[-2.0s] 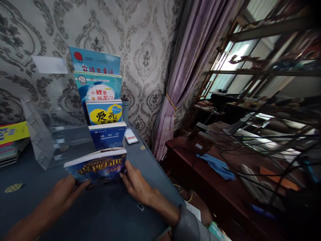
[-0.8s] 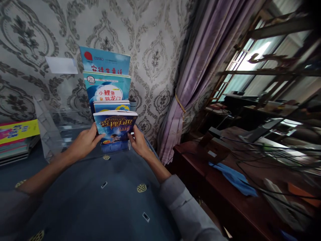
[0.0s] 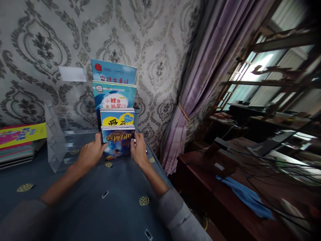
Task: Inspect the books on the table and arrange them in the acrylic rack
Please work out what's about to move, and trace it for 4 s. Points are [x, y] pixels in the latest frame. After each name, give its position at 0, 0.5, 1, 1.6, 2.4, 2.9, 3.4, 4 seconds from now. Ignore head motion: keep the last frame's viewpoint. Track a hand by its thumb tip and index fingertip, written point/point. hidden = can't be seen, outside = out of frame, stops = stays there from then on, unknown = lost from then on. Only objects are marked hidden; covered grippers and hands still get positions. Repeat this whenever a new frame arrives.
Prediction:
yellow workbook with red stripe: [18, 135] [18, 135] [18, 135] [18, 135] [18, 135] [18, 135] [18, 135] outside
left hand: [105, 143]/[101, 139] [106, 143]/[104, 141] [105, 143]/[103, 141] [104, 143]/[102, 140] [104, 144]/[102, 142] [103, 147]/[101, 144] [84, 160]/[88, 150] [34, 144]/[30, 139]
right hand: [132, 139]/[130, 131] [131, 140]/[128, 137] [131, 140]/[128, 136] [131, 140]/[129, 136] [130, 141]/[131, 131] [131, 142]/[131, 131] [129, 155]/[129, 144] [103, 188]/[95, 184]

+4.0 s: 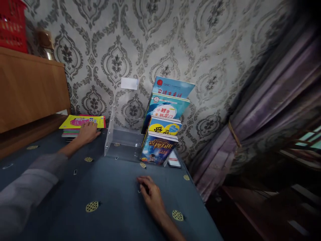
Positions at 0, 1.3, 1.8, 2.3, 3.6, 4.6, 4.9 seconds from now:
yellow workbook with red stripe: [84, 123] [67, 183] [67, 197] [115, 205] [121, 204] [124, 196] [124, 196]
left hand: [98, 131]/[96, 127] [44, 175]/[47, 169] [60, 180]/[71, 171] [113, 182]/[114, 168] [116, 179]/[115, 168] outside outside
right hand: [141, 185]/[135, 179] [140, 188]/[134, 186] [140, 189]/[133, 187] [139, 188]/[132, 184] [137, 177]/[135, 168] stops

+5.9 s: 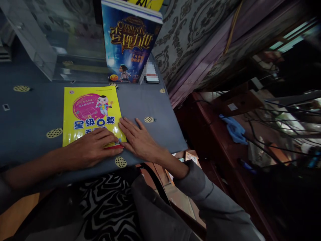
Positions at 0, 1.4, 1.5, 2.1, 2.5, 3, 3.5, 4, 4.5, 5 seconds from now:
yellow workbook with red stripe: [93, 116] [91, 121] [90, 123] [89, 157] [61, 164] [83, 118] [92, 126] stops
left hand: [109, 149]/[122, 150] [79, 152]/[82, 123] [78, 167]/[80, 131] [59, 183]/[72, 174] [55, 150]/[68, 131] [58, 120]/[62, 105] [82, 117]/[84, 103] [102, 110]/[103, 96] [108, 102]/[111, 90] [109, 99]/[109, 89]
right hand: [119, 142]/[116, 125] [122, 143]/[114, 130] [122, 144]/[114, 133] [131, 175]/[119, 170] unknown

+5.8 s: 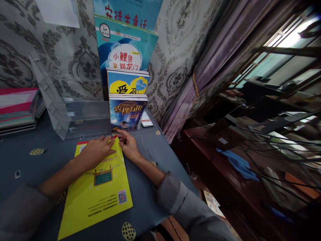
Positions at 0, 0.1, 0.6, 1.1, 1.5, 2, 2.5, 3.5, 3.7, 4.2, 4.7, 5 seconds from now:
left hand: [112, 150]/[112, 144] [112, 149]/[112, 143] [112, 148]/[113, 141] [113, 148]/[115, 139] [114, 149]/[114, 140] [108, 159]/[109, 149] [102, 167]/[106, 154] [87, 154]/[87, 145] [87, 154]/[86, 146] [89, 155]/[92, 148] [86, 156]/[91, 148] [75, 158]/[82, 150]
right hand: [120, 143]/[115, 130] [119, 143]/[114, 130] [120, 143]/[113, 132] [120, 164]/[116, 154] [123, 198]/[118, 181] [125, 204]/[120, 182] [101, 158]/[96, 148] [110, 150]/[108, 140] [111, 151]/[109, 140] [109, 151]/[108, 141] [108, 152]/[107, 141] [97, 157]/[97, 144]

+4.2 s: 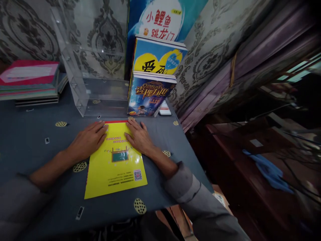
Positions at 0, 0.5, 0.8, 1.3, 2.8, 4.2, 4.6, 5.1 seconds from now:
yellow workbook with red stripe: [115, 157] [115, 158] [107, 158] [94, 152] [94, 150] [93, 149] [93, 148] [92, 151]
left hand: [106, 134]/[108, 128] [103, 135]/[107, 129] [94, 135]/[99, 129] [80, 130]/[89, 123] [86, 128]/[90, 124] stops
right hand: [125, 134]/[124, 123] [124, 134]/[123, 124] [113, 138]/[114, 126] [103, 133]/[103, 123] [110, 131]/[110, 122] [114, 141]/[110, 133] stops

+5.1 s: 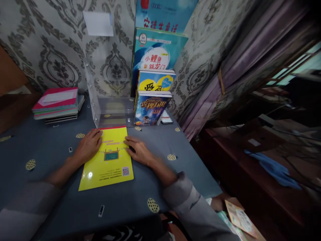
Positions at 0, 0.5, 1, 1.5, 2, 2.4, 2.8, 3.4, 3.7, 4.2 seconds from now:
left hand: [101, 137]/[104, 133] [117, 136]/[122, 131] [121, 134]/[127, 129] [102, 137]/[107, 132] [96, 137]/[101, 132] [96, 137]/[101, 132] [97, 137]/[101, 132] [125, 157]/[132, 150] [129, 186]/[144, 176] [108, 155]/[112, 141]
right hand: [126, 149]/[122, 142] [127, 150]/[121, 144] [125, 147]/[122, 138] [123, 136]/[122, 129] [100, 162]/[95, 153] [95, 193]/[84, 189] [114, 157]/[109, 148] [124, 137]/[119, 131] [124, 137]/[120, 131] [124, 139]/[120, 134]

